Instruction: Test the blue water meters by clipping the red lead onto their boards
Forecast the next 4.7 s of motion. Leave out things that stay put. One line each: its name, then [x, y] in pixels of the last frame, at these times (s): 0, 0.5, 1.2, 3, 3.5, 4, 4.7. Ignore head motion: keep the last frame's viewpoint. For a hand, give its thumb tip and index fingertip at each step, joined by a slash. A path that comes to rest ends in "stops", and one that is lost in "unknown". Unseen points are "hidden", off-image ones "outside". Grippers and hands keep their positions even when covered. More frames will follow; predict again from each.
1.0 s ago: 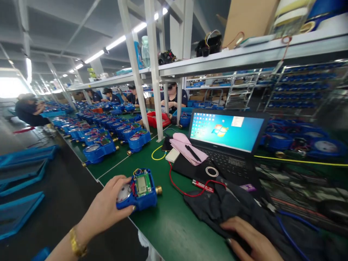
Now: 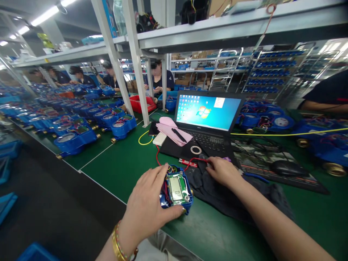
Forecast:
blue water meter: [171, 192] [172, 198] hidden [164, 200] [165, 200] [161, 202] [157, 204]
blue-handled pliers: [251, 176] [251, 176] [253, 177] hidden hidden [198, 224] [104, 237]
left hand: [178, 208]/[170, 167] [171, 220]/[176, 175] unknown
right hand: [209, 166]/[206, 164] [211, 165]/[210, 167] [255, 186]/[257, 189] unknown

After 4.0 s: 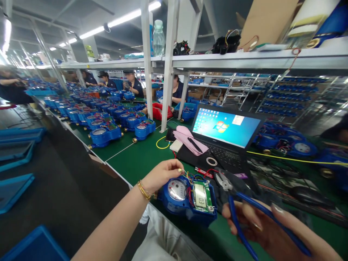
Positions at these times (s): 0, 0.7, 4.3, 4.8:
blue water meter: [189, 197] [147, 196] [184, 175] [163, 181]
blue water meter: [145, 128] [145, 128] hidden [146, 162]
blue-handled pliers: [244, 205] [192, 197] [210, 184] [211, 180]
right hand: [262, 199]/[250, 227] [198, 187]/[211, 209] [191, 200]/[191, 172] unknown

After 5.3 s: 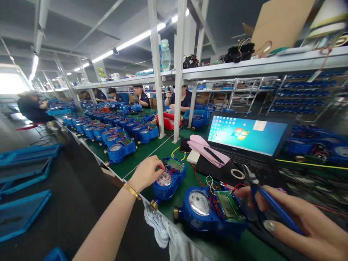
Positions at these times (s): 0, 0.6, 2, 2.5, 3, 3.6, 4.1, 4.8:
blue water meter: [121, 150] [121, 150] [121, 150] [121, 150] [141, 165] [144, 169] stops
blue-handled pliers: [262, 199] [226, 189] [172, 178] [211, 186] [202, 190] [188, 196] [188, 197] [182, 198]
left hand: [161, 170]/[164, 173] [164, 168]/[163, 170] [160, 163]/[158, 166] [119, 150]/[112, 146] [142, 169]/[130, 164] [137, 158]/[135, 161] [137, 158]/[135, 160] [140, 160]/[136, 162]
right hand: [261, 217]/[242, 189] [227, 204]/[222, 198] [171, 178]/[170, 183] [220, 189]/[203, 186] unknown

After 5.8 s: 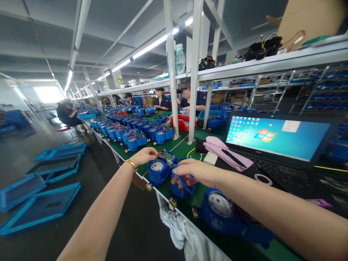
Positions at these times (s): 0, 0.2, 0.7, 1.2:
blue-handled pliers: [180, 176] [174, 171] [163, 165] [165, 165]
right hand: [173, 175]/[174, 176] [170, 165]/[169, 171] [158, 159]/[158, 166] [162, 160]/[161, 167]

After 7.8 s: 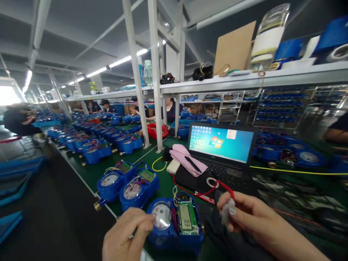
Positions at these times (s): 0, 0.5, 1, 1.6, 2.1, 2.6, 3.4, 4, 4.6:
blue water meter: [175, 221] [181, 220] [183, 223] [183, 221] [183, 220] [182, 216] stops
red test lead with clip: [229, 199] [199, 200] [195, 211] [195, 214] [195, 215] [193, 215] [192, 212] stops
right hand: [224, 206]/[217, 207] [194, 216]/[194, 213] [191, 225]/[189, 223] [190, 226]/[190, 228] [190, 227]/[190, 230] [189, 223]/[188, 229] [188, 221]/[188, 228] stops

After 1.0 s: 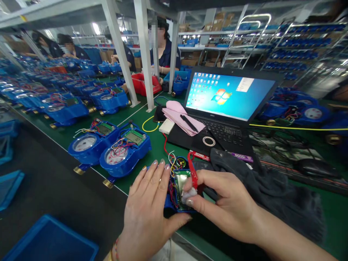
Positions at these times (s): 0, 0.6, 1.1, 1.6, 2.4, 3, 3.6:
blue water meter: [177, 190] [177, 188] [176, 187] [175, 183] stops
left hand: [191, 212]/[170, 171] [189, 211]/[171, 171] [186, 206]/[170, 170] [178, 199]/[171, 169] [175, 198]/[170, 168] [174, 197]/[170, 168] [177, 196]/[171, 167]

